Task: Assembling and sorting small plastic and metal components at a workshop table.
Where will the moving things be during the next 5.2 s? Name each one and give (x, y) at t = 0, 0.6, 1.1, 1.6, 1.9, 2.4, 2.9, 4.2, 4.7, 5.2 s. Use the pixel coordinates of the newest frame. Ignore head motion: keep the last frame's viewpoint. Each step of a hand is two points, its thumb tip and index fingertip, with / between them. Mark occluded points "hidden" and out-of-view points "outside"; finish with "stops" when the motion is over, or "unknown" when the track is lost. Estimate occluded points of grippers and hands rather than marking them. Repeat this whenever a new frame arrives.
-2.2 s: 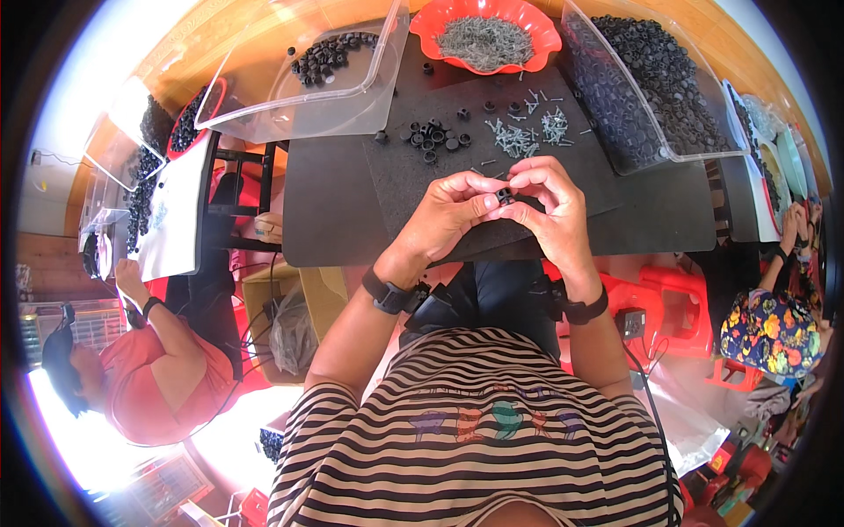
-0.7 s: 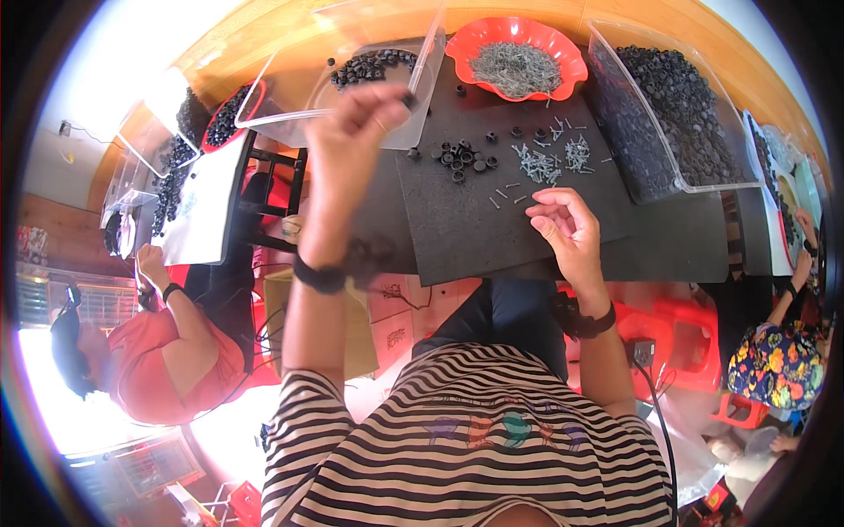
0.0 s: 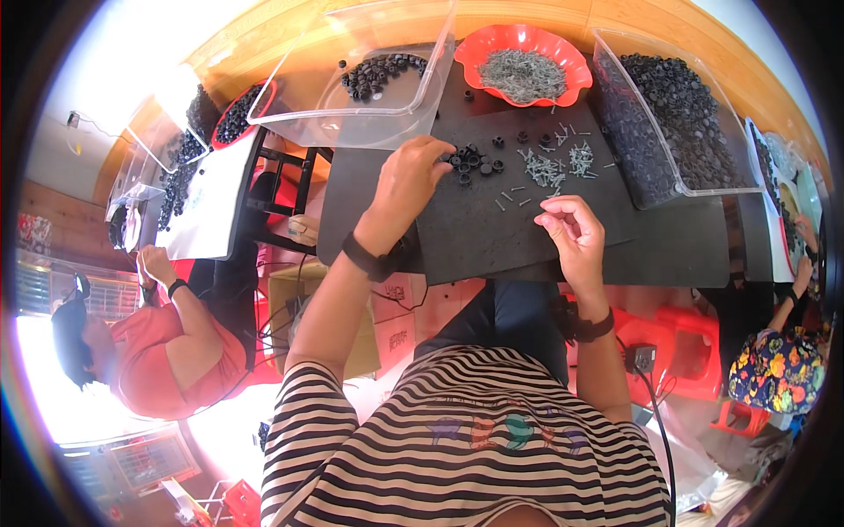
small black plastic ring insert: hidden hidden (542, 207) (569, 204) (567, 203) (552, 209) (546, 213) (547, 213) (566, 207) (569, 207)
small grey metal pin: (525, 202) (525, 202) hidden hidden hidden (543, 207) (543, 208) hidden hidden hidden
left hand: (445, 163)/(447, 151) (452, 165)/(452, 156) (538, 205)/(535, 199) (530, 198)/(532, 188) (524, 197)/(528, 193) (538, 208)/(541, 198) (540, 205)/(542, 197) (536, 210)/(538, 205) (497, 147)/(507, 135) (520, 233)/(535, 225)
right hand: (546, 217)/(547, 211) (542, 217)/(545, 210) (540, 218)/(546, 201) (562, 209)/(572, 199) (560, 209)/(565, 198) (547, 215)/(556, 205) (542, 219)/(549, 209) (540, 220)/(549, 212) (555, 212)/(569, 207) (562, 213)/(572, 204)

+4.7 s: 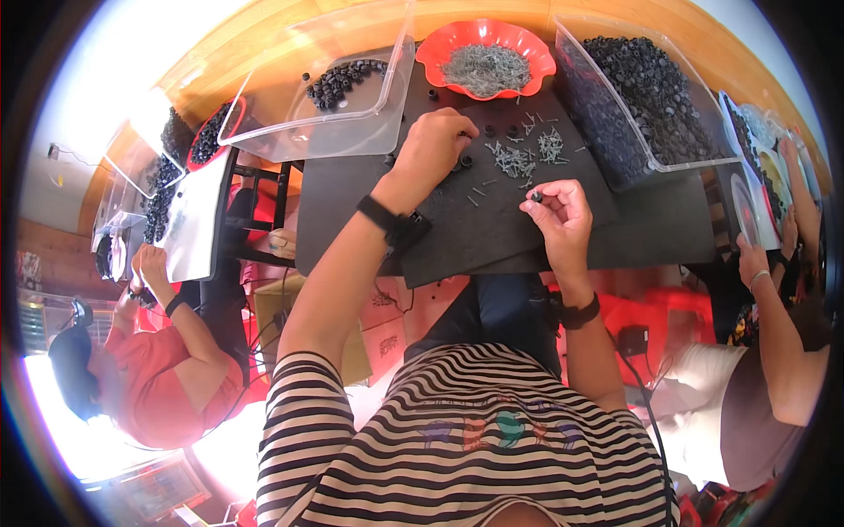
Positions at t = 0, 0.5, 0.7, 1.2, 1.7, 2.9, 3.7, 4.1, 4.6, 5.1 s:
small black plastic ring insert: (537, 196) (540, 196) (529, 197) (531, 196) (534, 201) (514, 200) (514, 205) stops
left hand: (463, 144)/(471, 131) (493, 227)/(507, 218) (482, 226)/(493, 221) (497, 201)/(506, 183) (509, 211)/(517, 195) (496, 202)/(508, 185) (504, 213)/(511, 194) (500, 212)/(512, 194) stops
right hand: (526, 203)/(540, 197) (533, 204)/(542, 193) (526, 205)/(534, 194) (530, 203)/(537, 192) (530, 207)/(536, 196) (516, 206)/(521, 195) (519, 211)/(522, 199) (509, 217)/(523, 206) (512, 219)/(524, 210) (519, 217)/(528, 214)

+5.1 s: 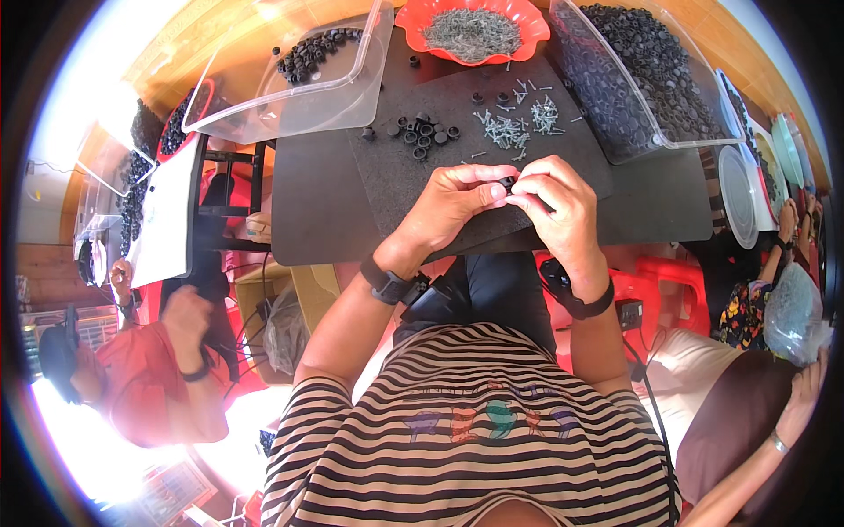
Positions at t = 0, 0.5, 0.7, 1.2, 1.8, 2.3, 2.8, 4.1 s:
small black plastic ring insert: (508, 183) (507, 185) (508, 188) (509, 185) (511, 189) (512, 199) (503, 186) (503, 201)
black plastic cap: (506, 183) (506, 185) (506, 188) (507, 185) (511, 189) (512, 199) (503, 186) (503, 201)
left hand: (497, 187)/(509, 171) (503, 192)/(512, 176) (504, 196)/(511, 181) (493, 183)/(509, 173) (497, 186)/(510, 177) (501, 195)/(512, 192) (488, 178)/(504, 166) (477, 198)/(489, 179)
right hand: (514, 193)/(524, 189) (509, 196)/(528, 183) (506, 199)/(521, 180) (512, 194)/(523, 181) (510, 199)/(519, 183) (513, 203)/(524, 192) (498, 195)/(510, 175) (495, 206)/(500, 193)

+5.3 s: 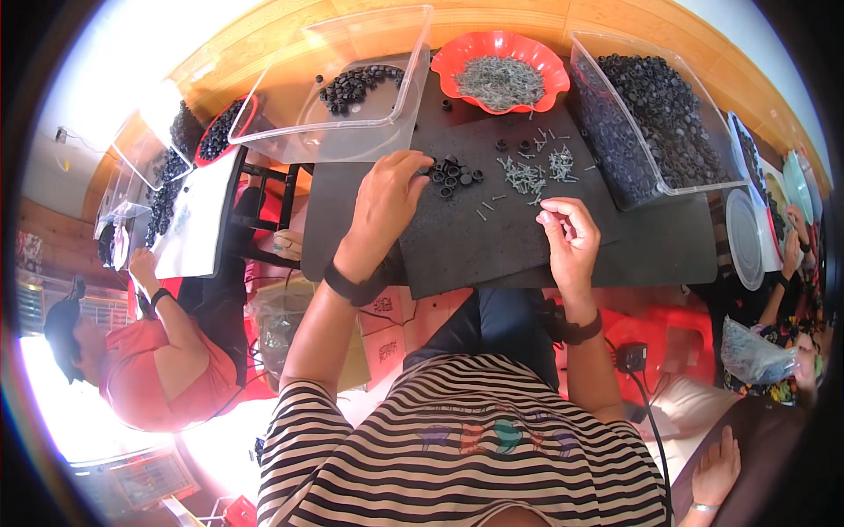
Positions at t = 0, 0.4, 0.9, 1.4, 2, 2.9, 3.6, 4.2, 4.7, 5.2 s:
left hand: (424, 181)/(427, 161) (437, 192)/(445, 167) (411, 193)/(417, 171) (399, 176)/(406, 158) (419, 189)/(424, 170) (464, 199)/(468, 189) (503, 201)/(504, 198) (470, 154)/(472, 148) (462, 163)/(466, 158) (495, 205)/(502, 192)
right hand: (546, 213)/(546, 206) (543, 215)/(541, 209) (543, 215)/(540, 209) (529, 215)/(530, 213) (519, 212)/(522, 212) (532, 217)/(533, 212) (533, 220)/(537, 210) (552, 210)/(551, 213) (549, 214)/(552, 217) (543, 215)/(546, 215)

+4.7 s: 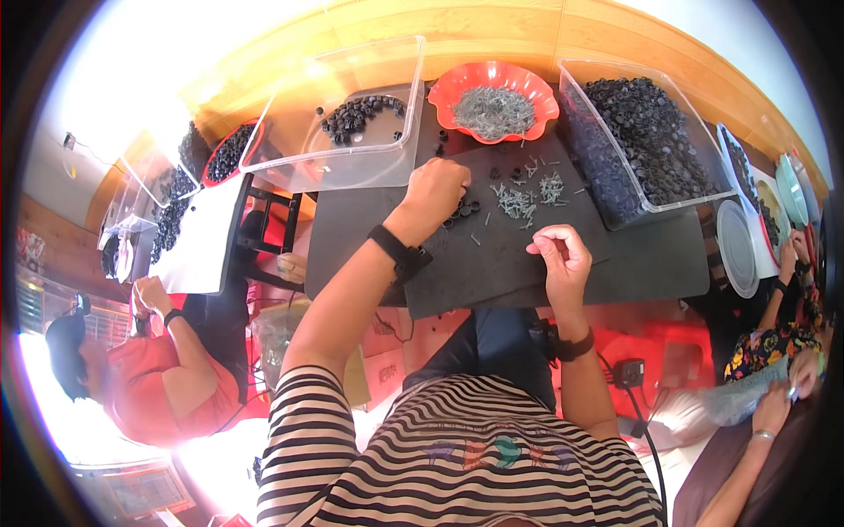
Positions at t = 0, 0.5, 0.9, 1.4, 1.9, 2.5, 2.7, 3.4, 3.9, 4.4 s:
small black plastic ring insert: hidden (496, 224) (504, 241) (506, 245) (506, 248) (507, 246) (507, 245) (524, 235) (527, 236) (519, 237)
black plastic cap: hidden hidden hidden hidden hidden hidden hidden hidden (474, 196) (483, 218)
left hand: (458, 189)/(461, 184) (487, 228)/(494, 216) (492, 245)/(500, 232) (498, 251)/(503, 238) (501, 251)/(506, 239) (497, 248)/(504, 238) (498, 248)/(506, 239) (480, 216)/(482, 207) (470, 212)/(470, 199) (475, 224)/(482, 207)
right hand: (539, 235)/(543, 238) (534, 237)/(537, 236) (527, 241)/(524, 237) (522, 245)/(520, 243) (516, 251)/(515, 245) (515, 244)/(518, 239) (517, 244)/(517, 243) (517, 243)/(523, 235) stops

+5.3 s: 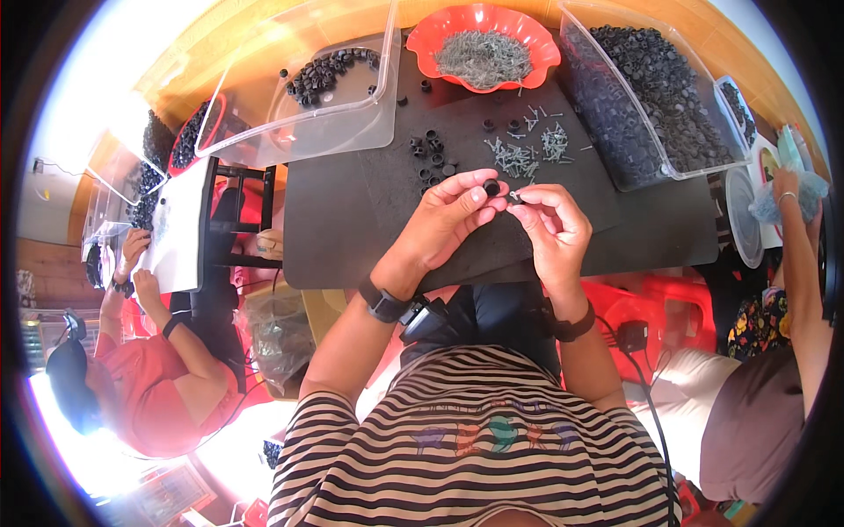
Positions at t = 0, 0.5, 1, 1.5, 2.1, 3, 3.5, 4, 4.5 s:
small black plastic ring insert: (516, 198) (513, 194) (502, 195) (505, 198) (507, 202) (509, 208) (507, 209) (504, 211) (509, 205)
black plastic cap: (492, 188) (491, 188) (495, 191) (502, 197) (506, 202) (509, 208) (507, 209) (504, 211) (509, 205)
left hand: (477, 191)/(491, 173) (475, 190)/(489, 176) (479, 193)/(491, 178) (490, 206)/(499, 186) (492, 208)/(504, 194) (496, 209)/(511, 197) (497, 214)/(508, 202) (496, 216)/(505, 203) (491, 208)/(509, 194)
right hand: (516, 207)/(524, 195) (515, 198)/(523, 189) (508, 202)/(514, 195) (512, 204)/(519, 198) (504, 213)/(518, 206) (503, 222)/(520, 210) (501, 223)/(517, 215) (498, 226)/(515, 219) (510, 214)/(522, 206)

